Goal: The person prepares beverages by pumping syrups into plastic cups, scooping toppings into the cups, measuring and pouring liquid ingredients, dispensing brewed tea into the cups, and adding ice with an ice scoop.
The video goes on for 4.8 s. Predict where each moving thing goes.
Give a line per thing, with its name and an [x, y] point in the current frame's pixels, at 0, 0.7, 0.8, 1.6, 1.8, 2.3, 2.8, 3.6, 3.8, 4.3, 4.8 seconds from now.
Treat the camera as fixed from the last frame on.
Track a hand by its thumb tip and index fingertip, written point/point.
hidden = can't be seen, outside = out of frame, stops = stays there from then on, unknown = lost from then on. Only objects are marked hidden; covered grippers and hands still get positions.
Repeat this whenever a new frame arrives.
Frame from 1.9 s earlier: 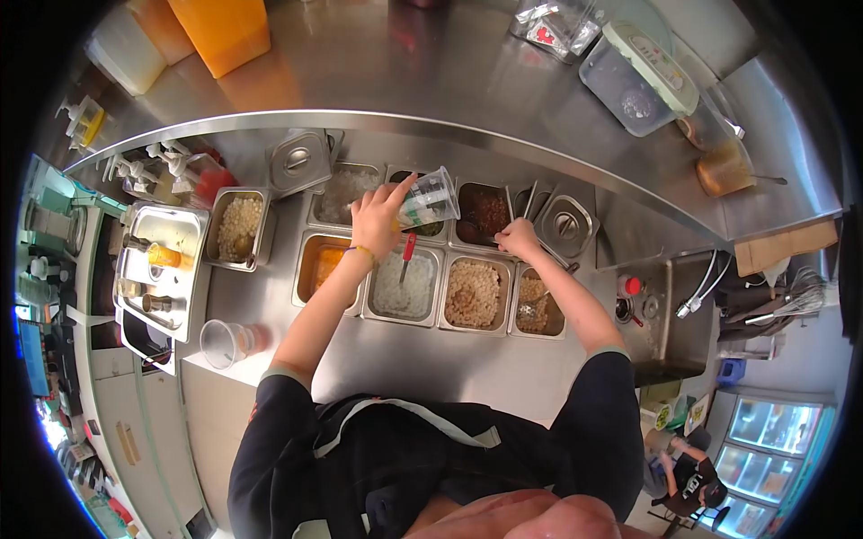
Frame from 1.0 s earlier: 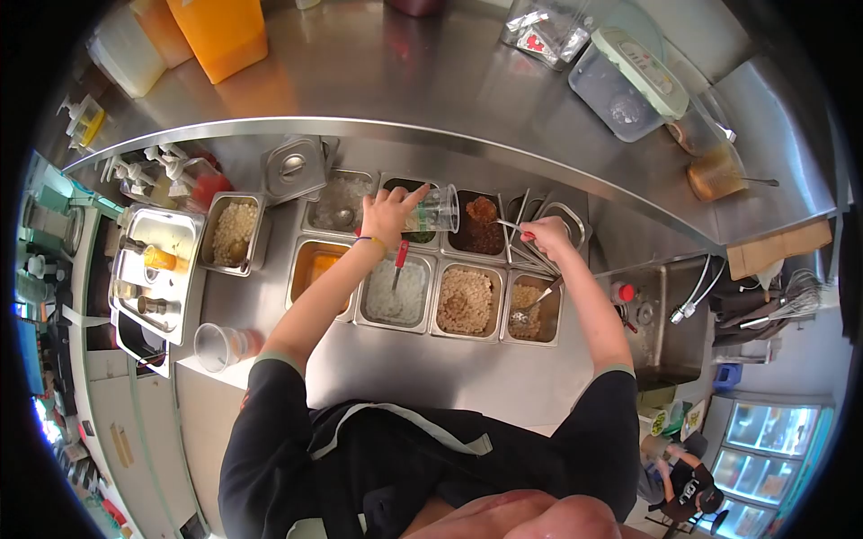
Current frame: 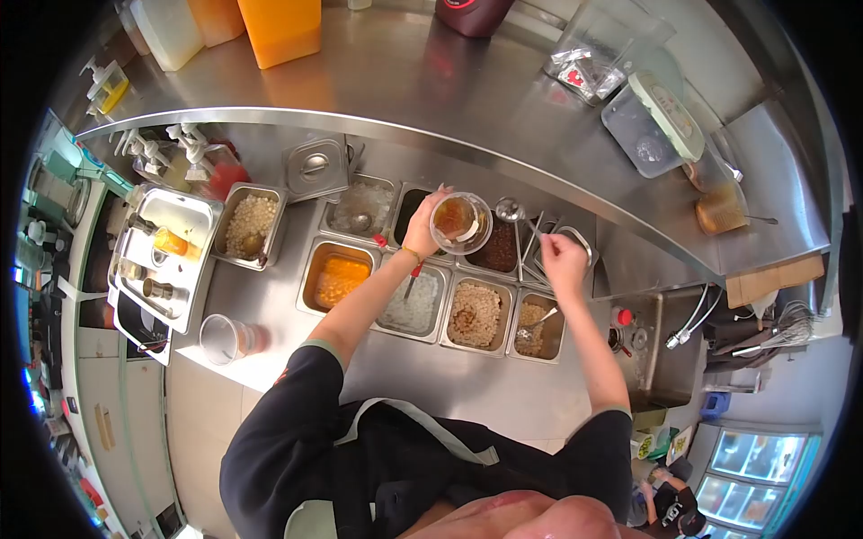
clear plastic cup with green logo: [460, 222] [451, 211] [453, 210] [452, 206] [451, 208] [451, 208] [477, 216] [294, 409] [257, 448] [192, 450] outside
clear plastic cup with white label: [231, 338] [231, 338] [231, 338] [231, 338] [231, 338] [231, 338] [231, 338] [231, 338] [231, 338] [240, 339] outside
red-handled metal topping ladle: [523, 220] [495, 259] [495, 259] [494, 253] [495, 257] [489, 265] [519, 226] [463, 279] [443, 308] [443, 308] hidden
left hand: [462, 232]/[449, 194] [435, 221]/[434, 186] [435, 219]/[436, 185] [419, 209]/[435, 182] [416, 209]/[435, 183] [415, 209]/[437, 183] [447, 222]/[460, 195] [312, 398]/[275, 363] [282, 448]/[244, 432] [223, 453]/[178, 435] outside
right hand: [545, 235]/[544, 239] [492, 268]/[496, 276] [497, 264]/[503, 271] [494, 265]/[496, 269] [493, 262]/[498, 266] [505, 269]/[507, 277] [532, 241]/[535, 243] [444, 285]/[468, 269] [309, 375]/[304, 327] [241, 375]/[250, 336] outside

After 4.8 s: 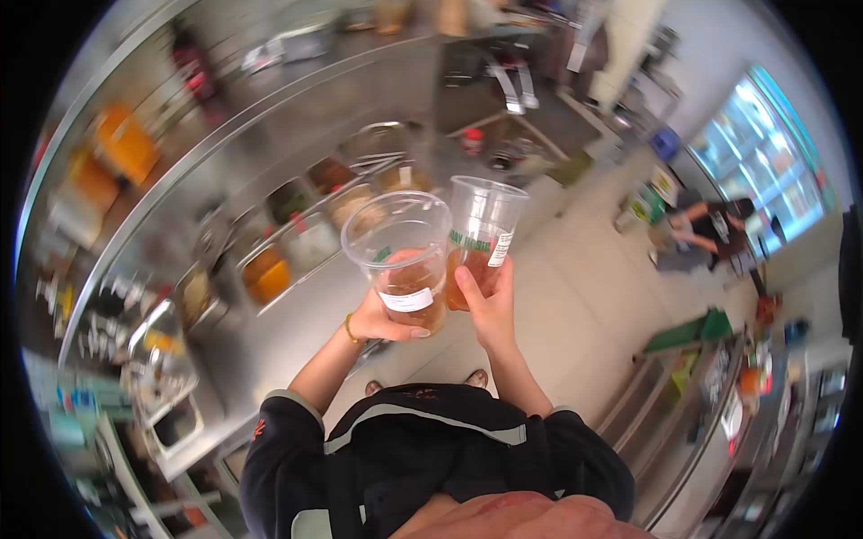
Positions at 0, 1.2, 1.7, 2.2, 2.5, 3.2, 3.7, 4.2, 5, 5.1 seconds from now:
clear plastic cup with green logo: [403, 263] [744, 228] [768, 237] [779, 234] [784, 240] [789, 239] [781, 210] [772, 179] [749, 135] [748, 132]
clear plastic cup with white label: [481, 240] [762, 247] [781, 251] [789, 245] [795, 246] [796, 247] [786, 212] [775, 170] [749, 125] [749, 123]
left hand: [416, 335]/[424, 254] [740, 229]/[746, 241] [762, 232]/[772, 247] [774, 231]/[781, 242] [781, 232]/[787, 244] [789, 242]/[792, 245] [783, 216]/[783, 212] [774, 186]/[772, 179] [751, 141]/[748, 134] [750, 139]/[748, 132]
right hand: [457, 275]/[484, 241] [753, 247]/[762, 259] [772, 250]/[780, 259] [780, 244]/[787, 250] [788, 257]/[793, 267] [794, 277]/[794, 277] [788, 242]/[786, 242] [773, 208]/[772, 208] [747, 156]/[749, 160] [747, 156]/[749, 160]

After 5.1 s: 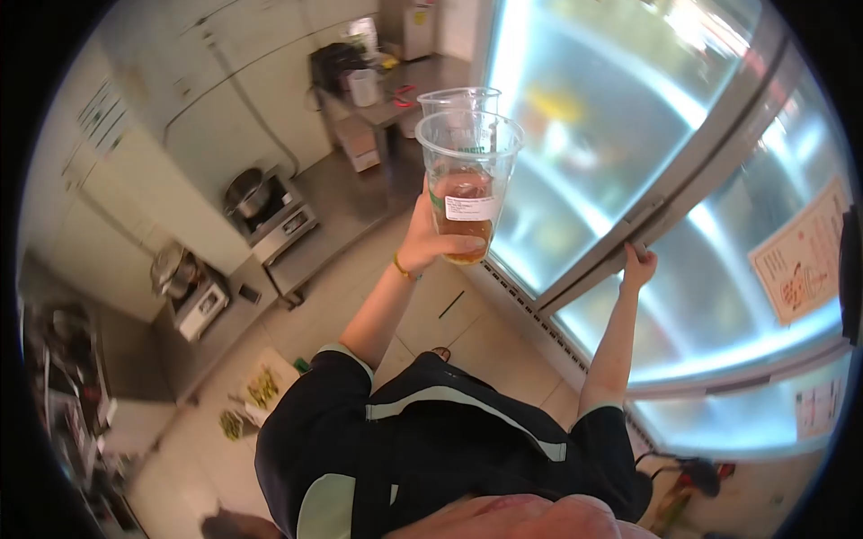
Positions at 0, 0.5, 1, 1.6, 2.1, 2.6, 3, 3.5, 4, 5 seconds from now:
clear plastic cup with green logo: [467, 189] [478, 180] [591, 242] [678, 298] [673, 271] [674, 284] [660, 257] [671, 286] [653, 278] hidden
clear plastic cup with white label: [458, 102] [542, 205] [633, 258] [687, 266] [680, 242] [698, 269] [698, 282] [700, 289] [681, 280] hidden
glass refrigerator door with orange poster: [735, 276] [725, 389] [795, 357] stops
left hand: [477, 244]/[479, 179] [492, 231]/[527, 214] [582, 273]/[608, 264] [669, 307]/[678, 284] [668, 289]/[678, 266] [654, 293]/[671, 284] [654, 284]/[671, 282] [651, 287]/[668, 284] [642, 290]/[658, 285] unknown
right hand: [628, 242]/[641, 256] [579, 360]/[604, 369] [672, 271]/[683, 274] [702, 260]/[693, 272] [692, 268]/[690, 275] [715, 278]/[704, 285] [708, 271]/[697, 277] [717, 283]/[702, 289] [719, 286]/[708, 290] [683, 253]/[684, 253]

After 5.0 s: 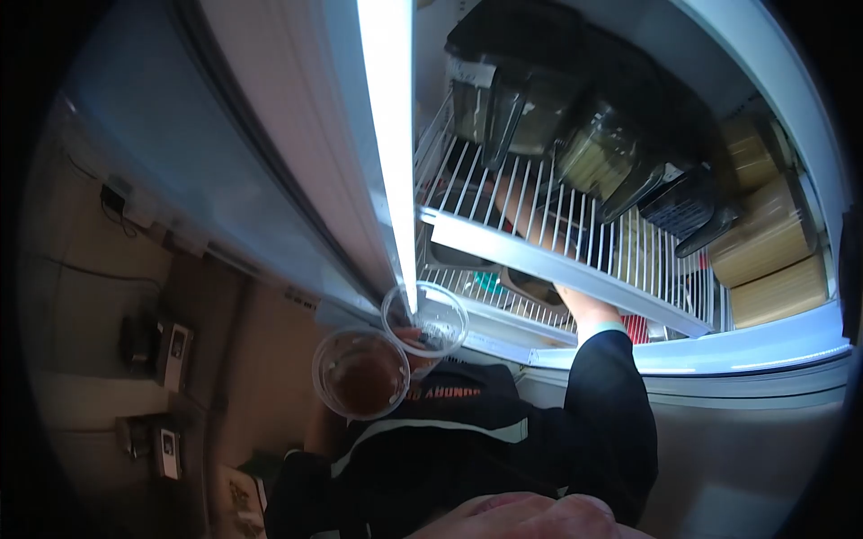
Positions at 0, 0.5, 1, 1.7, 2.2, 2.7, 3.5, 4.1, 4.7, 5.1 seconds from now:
clear plastic cup with green logo: hidden hidden [436, 357] [439, 354] [399, 347] [434, 334] [462, 341] [465, 316] [427, 396] [299, 373]
clear plastic cup with white label: hidden hidden [442, 307] [443, 302] [448, 315] [469, 291] [470, 292] [457, 266] [483, 311] [395, 381]
red-handled metal spoon: hidden [522, 180] [503, 209] [477, 250] hidden hidden hidden [502, 253] hidden hidden
right hand: [534, 230]/[537, 225] [550, 212]/[551, 207] [499, 242]/[498, 233] [509, 247]/[511, 249] [562, 224]/[560, 223] [573, 224]/[571, 223] [569, 222]/[569, 219] [555, 245]/[560, 238] [514, 258]/[539, 234] [445, 393]/[454, 385]

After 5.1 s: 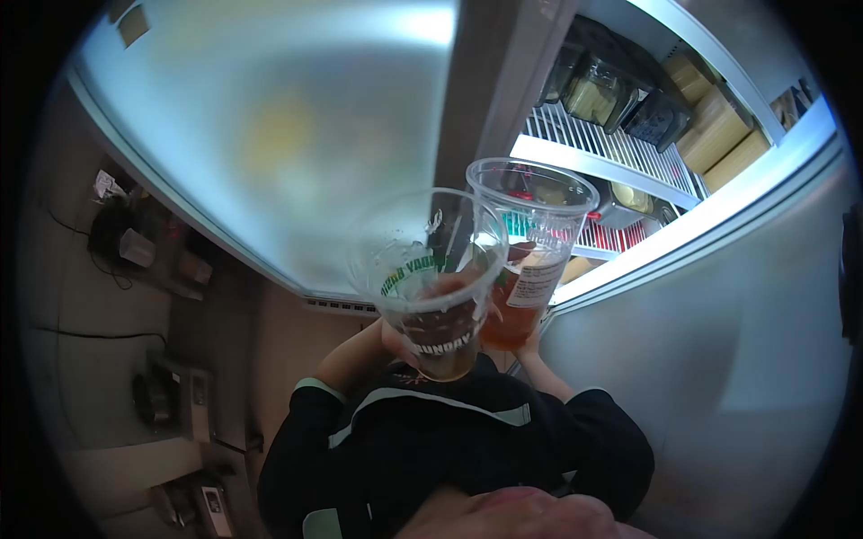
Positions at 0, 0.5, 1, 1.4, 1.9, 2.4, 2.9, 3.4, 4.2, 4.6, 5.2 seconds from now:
clear plastic cup with green logo: [431, 286] [285, 295] [447, 330] [666, 461] outside outside outside outside stops
clear plastic cup with white label: [527, 251] [355, 266] [563, 372] [686, 508] outside hidden hidden outside stops
glass refrigerator door with orange poster: [735, 337] [670, 400] hidden hidden hidden hidden hidden hidden hidden hidden hidden
left hand: [443, 324]/[477, 272] [303, 358]/[332, 303] [458, 390]/[505, 349] [646, 493]/[668, 478] outside outside outside outside unknown
right hand: [506, 327]/[511, 317] [424, 394]/[434, 386] [473, 446]/[479, 442] [550, 486]/[546, 482] outside outside outside outside unknown

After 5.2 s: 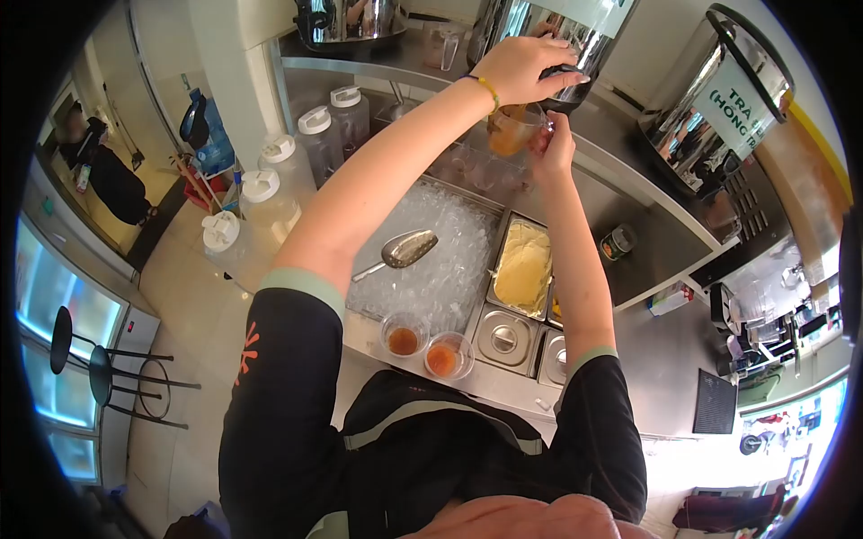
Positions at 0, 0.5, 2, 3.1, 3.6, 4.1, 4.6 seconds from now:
clear measuring jug: [514, 131] [518, 124] [528, 189] [487, 345] [481, 340] [508, 234] [529, 124]
left hand: [577, 84]/[573, 62] [575, 78]/[573, 62] [368, 255]/[379, 256] [406, 271]/[412, 273] [468, 145]/[466, 131] unknown
right hand: [551, 112]/[540, 116] [556, 111]/[545, 114] [561, 181]/[553, 178] [499, 335]/[507, 339] [481, 348]/[485, 347] unknown

